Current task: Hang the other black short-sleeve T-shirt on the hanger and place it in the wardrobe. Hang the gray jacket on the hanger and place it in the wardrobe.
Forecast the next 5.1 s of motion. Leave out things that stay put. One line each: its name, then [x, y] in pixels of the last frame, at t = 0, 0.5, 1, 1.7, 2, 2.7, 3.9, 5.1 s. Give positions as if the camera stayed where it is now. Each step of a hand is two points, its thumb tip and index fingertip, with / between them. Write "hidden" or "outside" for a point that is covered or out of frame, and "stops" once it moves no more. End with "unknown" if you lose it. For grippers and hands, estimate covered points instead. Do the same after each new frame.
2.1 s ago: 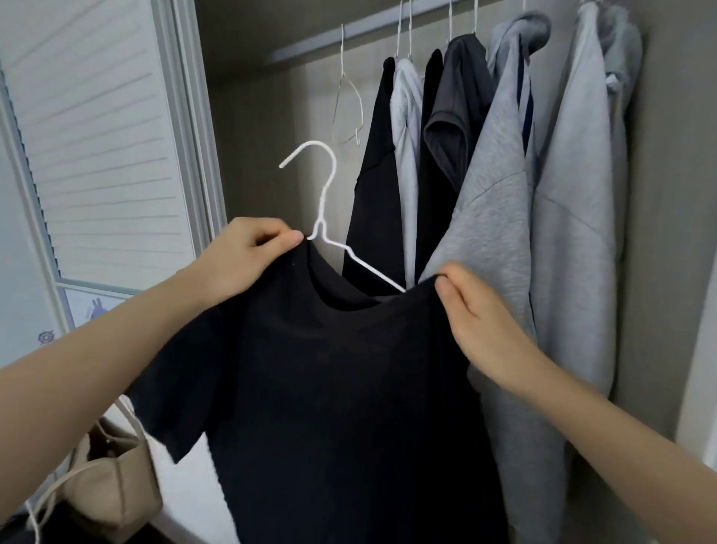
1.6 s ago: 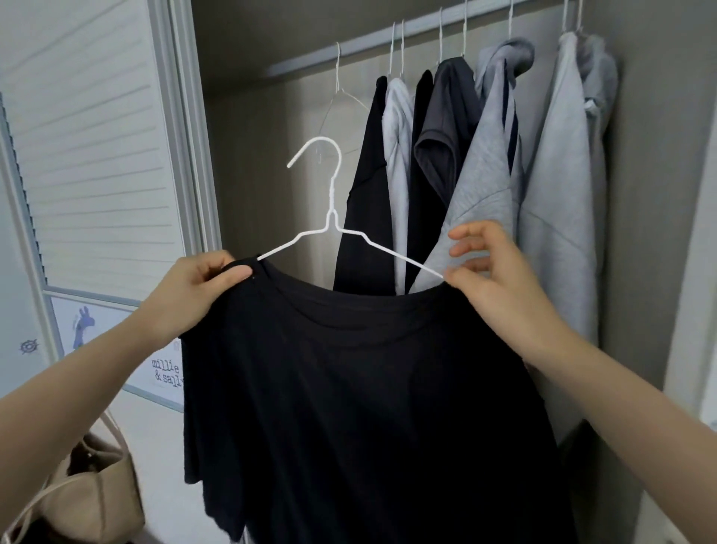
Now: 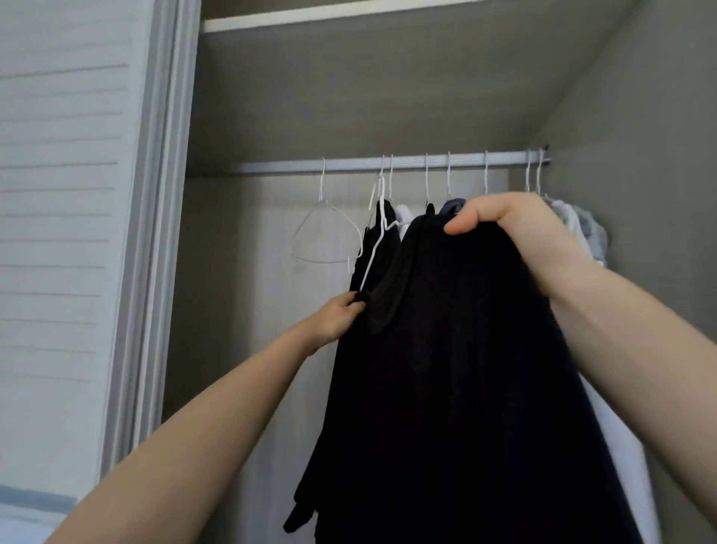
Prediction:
black short-sleeve T-shirt: [448, 393] [397, 359] [331, 326] [345, 345] [340, 358] [354, 538] stops
white wire hanger: [383, 230] [362, 224] [341, 156] [343, 203] [346, 208] hidden hidden hidden
left hand: [361, 305]/[372, 302] [356, 285]/[343, 245] [345, 295]/[322, 233] [294, 344]/[314, 336] [291, 369]/[303, 361] outside unknown
right hand: [446, 231]/[436, 235] [383, 238]/[383, 236] [327, 177]/[328, 171] [338, 222]/[340, 224] [327, 265]/[342, 241] outside/[237, 511] unknown

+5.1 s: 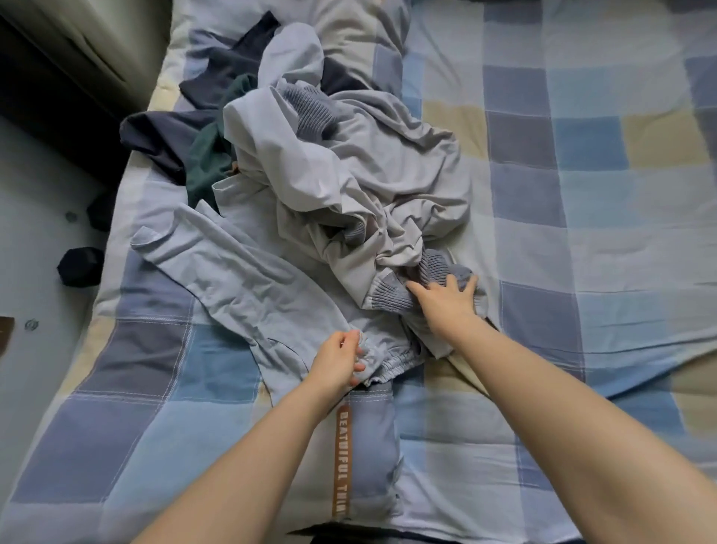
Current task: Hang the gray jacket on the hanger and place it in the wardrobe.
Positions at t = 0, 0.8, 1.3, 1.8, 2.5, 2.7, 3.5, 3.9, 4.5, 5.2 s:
gray jacket: [353, 191] [439, 123] hidden hidden hidden hidden hidden hidden hidden hidden
left hand: [355, 332]/[362, 345] [420, 295]/[402, 264] unknown
right hand: [435, 304]/[412, 280] [654, 502]/[615, 472] unknown

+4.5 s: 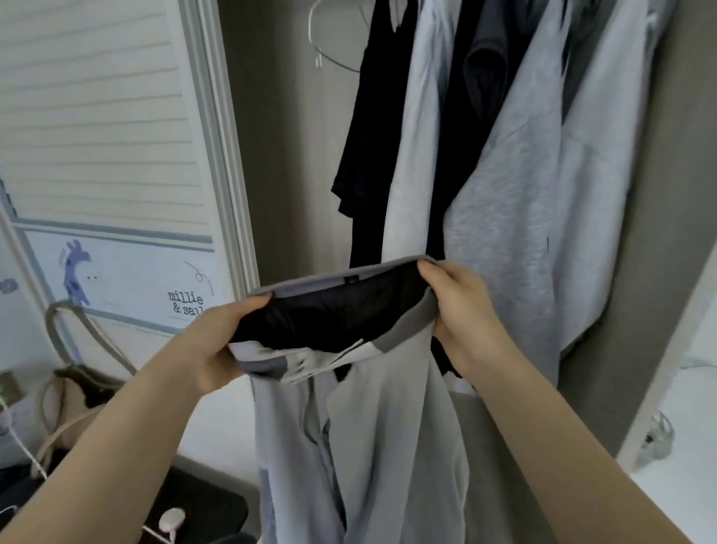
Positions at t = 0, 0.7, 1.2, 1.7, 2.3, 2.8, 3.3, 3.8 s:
gray jacket: [358, 426] [314, 288] [257, 263] [254, 257] [256, 285] [313, 338] [336, 367] [400, 351]
white wire hanger with small hooks: [338, 34] [338, 34] [335, 22] [328, 28] [305, 83] [419, 178] [449, 240] [458, 213]
left hand: [275, 301]/[283, 311] [274, 142]/[279, 165] [246, 123]/[243, 151] [244, 125]/[239, 158] [253, 138]/[246, 150] [308, 198]/[301, 211] [352, 203]/[350, 220] [425, 138]/[403, 165]
right hand: [418, 263]/[404, 274] [357, 223]/[362, 238] outside [318, 0]/[316, 4] [346, 115]/[347, 94] [537, 185]/[514, 220] [581, 242]/[588, 282] [533, 268]/[513, 313]

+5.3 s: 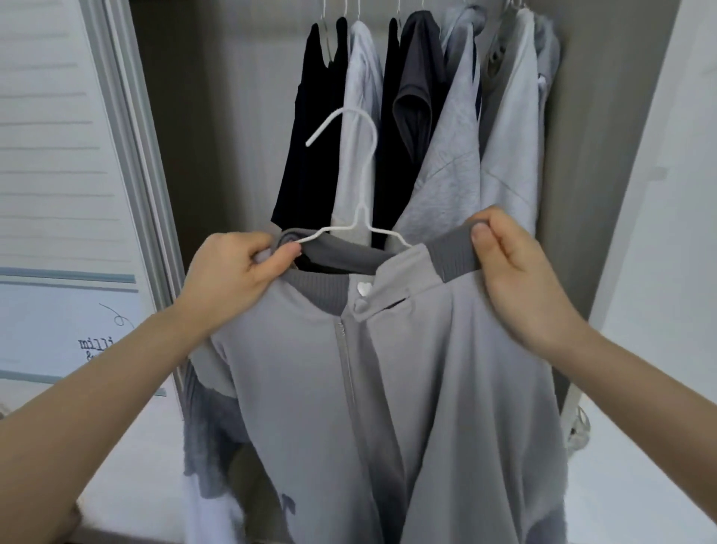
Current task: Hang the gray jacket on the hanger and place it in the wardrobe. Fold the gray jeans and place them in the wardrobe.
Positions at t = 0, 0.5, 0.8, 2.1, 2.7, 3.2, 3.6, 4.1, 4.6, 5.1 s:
gray jacket: [387, 404] [362, 390] [346, 368] [291, 209] [249, 158] [251, 164] [252, 180] [236, 226] [169, 428] [169, 428]
white wire hanger with small hooks: [361, 236] [349, 222] [316, 202] [265, 32] outside [282, 2] [283, 3] [259, 23] hidden hidden
left hand: [295, 241]/[256, 268] [300, 222]/[245, 258] [262, 203]/[227, 247] [204, 87]/[200, 123] [275, 84]/[243, 27] [250, 147]/[254, 138] [222, 138]/[231, 152] [223, 256]/[222, 236] outside/[91, 513] outside
right hand: [476, 224]/[464, 243] [416, 253]/[404, 219] [429, 252]/[453, 275] [341, 57]/[322, 72] outside [284, 16]/[286, 17] [280, 34]/[291, 23] [232, 152]/[252, 108] [149, 457]/[153, 409] outside

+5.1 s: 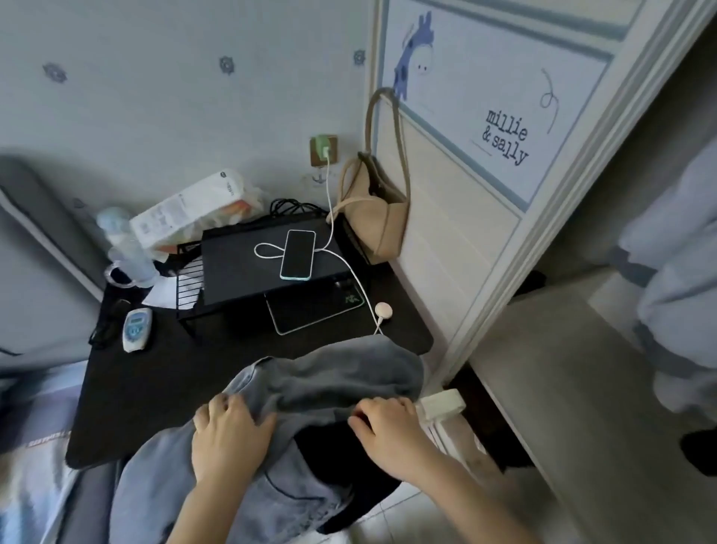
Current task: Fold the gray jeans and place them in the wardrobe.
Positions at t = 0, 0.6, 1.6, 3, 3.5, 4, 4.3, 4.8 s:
gray jeans: [274, 432] [278, 455] [295, 529] outside outside hidden hidden hidden
left hand: [274, 412]/[239, 403] [279, 426]/[269, 436] [238, 471]/[250, 484] outside outside unknown
right hand: [349, 409]/[354, 416] [315, 426]/[317, 412] [312, 397]/[299, 407] [455, 315]/[456, 301] outside unknown

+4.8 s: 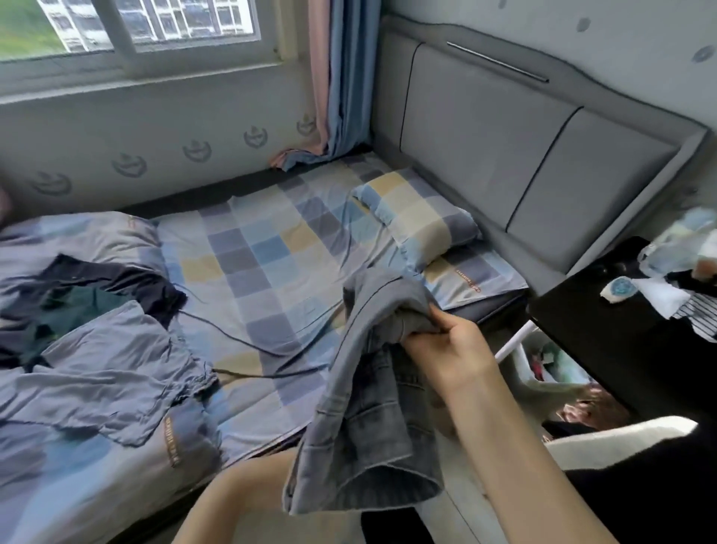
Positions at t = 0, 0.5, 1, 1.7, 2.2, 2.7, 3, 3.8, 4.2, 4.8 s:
gray jeans: [370, 393] [378, 306] [391, 269] [390, 265] [356, 242] [306, 198] [292, 225] [307, 301] [304, 295] [288, 281]
right hand: [422, 304]/[403, 295] [426, 282]/[408, 276] [396, 237]/[390, 180] [390, 193]/[376, 199] [433, 141]/[420, 149] [358, 97]/[354, 106] [314, 164]/[325, 162] [304, 279]/[307, 282] [264, 269]/[256, 269] [249, 249]/[244, 249]

